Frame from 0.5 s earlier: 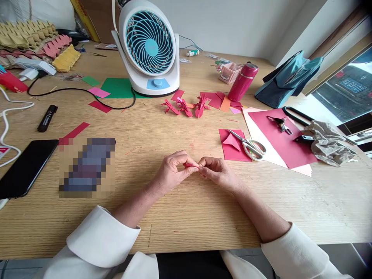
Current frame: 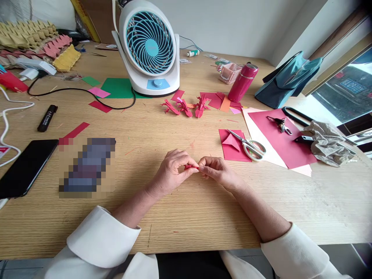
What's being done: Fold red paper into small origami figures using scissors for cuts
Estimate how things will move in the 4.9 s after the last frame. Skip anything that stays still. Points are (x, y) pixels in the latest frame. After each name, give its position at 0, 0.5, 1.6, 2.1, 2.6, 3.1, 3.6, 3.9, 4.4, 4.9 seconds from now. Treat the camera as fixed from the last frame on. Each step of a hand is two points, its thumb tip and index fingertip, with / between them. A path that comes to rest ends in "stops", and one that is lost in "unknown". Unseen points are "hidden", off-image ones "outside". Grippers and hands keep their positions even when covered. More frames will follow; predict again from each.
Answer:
red origami figure: (192, 167) (193, 168) (188, 168) (191, 166) (193, 167) (191, 165) (190, 165) (195, 160) (196, 160) (193, 158)
left hand: (199, 168)/(196, 169) (199, 169)/(196, 170) (193, 166)/(190, 172) (195, 165)/(189, 170) (195, 165)/(191, 171) (196, 165)/(191, 170) (198, 166)/(198, 165) (196, 166)/(193, 151) (196, 164)/(194, 165) (193, 162)/(190, 166)
right hand: (197, 168)/(200, 173) (198, 168)/(202, 173) (200, 163)/(202, 166) (198, 169)/(198, 168) (200, 167)/(199, 170) (201, 165)/(199, 167) (186, 174)/(187, 177) (192, 168)/(193, 175) (190, 168)/(192, 175) (190, 169)/(189, 171)

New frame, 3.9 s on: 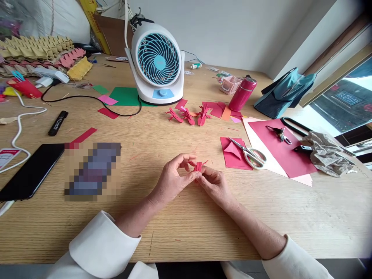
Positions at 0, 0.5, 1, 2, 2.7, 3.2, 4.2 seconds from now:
left hand: (199, 173)/(196, 158) (199, 171)/(197, 171) (197, 168)/(193, 172) (201, 170)/(196, 172) (197, 172)/(192, 176) (198, 170)/(194, 173) (198, 168)/(194, 170)
right hand: (195, 175)/(196, 182) (194, 175)/(195, 182) (193, 176)/(192, 178) (201, 171)/(201, 173) (200, 173)/(201, 177) (200, 168)/(197, 177) (196, 173)/(199, 175)

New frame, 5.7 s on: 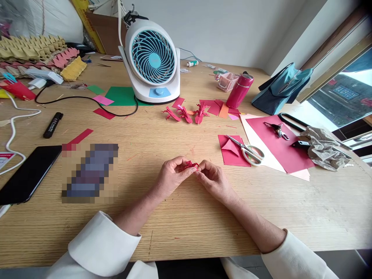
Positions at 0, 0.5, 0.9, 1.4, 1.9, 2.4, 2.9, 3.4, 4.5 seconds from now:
red origami figure: (192, 165) (189, 165) (188, 163) (190, 162) (189, 162) (189, 160) (188, 159) (187, 160) (181, 155)
left hand: (198, 169)/(193, 170) (195, 167)/(191, 171) (193, 164)/(189, 168) (194, 168)/(195, 170) (195, 167)/(193, 168) (196, 167)/(194, 169) (195, 167)/(194, 170) (193, 166)/(192, 168) (187, 159)/(185, 162)
right hand: (194, 172)/(199, 175) (193, 172)/(197, 176) (193, 170)/(196, 175) (194, 170)/(198, 173) (194, 170)/(198, 175) (195, 170)/(198, 175) (194, 170)/(198, 175) (193, 171)/(199, 178) (223, 152)/(222, 154)

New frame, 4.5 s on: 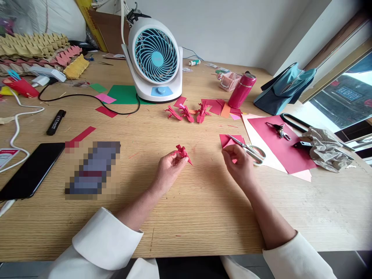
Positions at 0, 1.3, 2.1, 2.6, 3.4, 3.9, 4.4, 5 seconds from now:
red origami figure: (183, 153) (179, 148) (175, 146) (175, 147) (174, 148) (174, 148) stops
white-handled scissors: (249, 151) (215, 173) (209, 180) stops
left hand: (189, 158)/(186, 160) (182, 152)/(182, 156) (181, 151)/(181, 155) (181, 153)/(181, 156) stops
right hand: (224, 151)/(224, 154) (205, 177)/(211, 181) (202, 186)/(208, 190) (202, 186)/(209, 190) (202, 187)/(207, 190) stops

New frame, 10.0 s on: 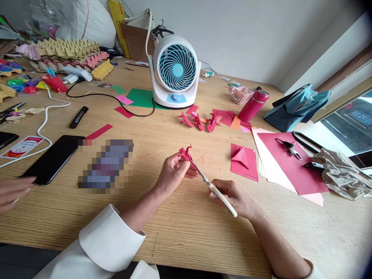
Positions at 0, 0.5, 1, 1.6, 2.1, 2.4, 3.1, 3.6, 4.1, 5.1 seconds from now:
red origami figure: (186, 155) (187, 156) (186, 155) (182, 152) (192, 157) (203, 168) (203, 173) (198, 171) (199, 174) (201, 175)
white-handled scissors: (214, 189) (214, 189) (215, 189) (232, 185) (248, 163) (251, 167) stops
left hand: (194, 162)/(192, 165) (194, 164)/(193, 167) (192, 162)/(191, 165) (187, 156)/(187, 160) (195, 162)/(193, 168) (204, 174)/(204, 175) (206, 178)/(206, 178) (206, 175)/(202, 177) (208, 175)/(202, 178) (210, 175)/(204, 179)
right hand: (206, 195)/(216, 200) (207, 195)/(216, 200) (207, 195)/(216, 200) (228, 187)/(230, 193) (247, 168)/(253, 169) (218, 173)/(215, 178) (203, 185)/(209, 188) (205, 181)/(206, 188) (210, 184)/(205, 181) (210, 183)/(207, 183)

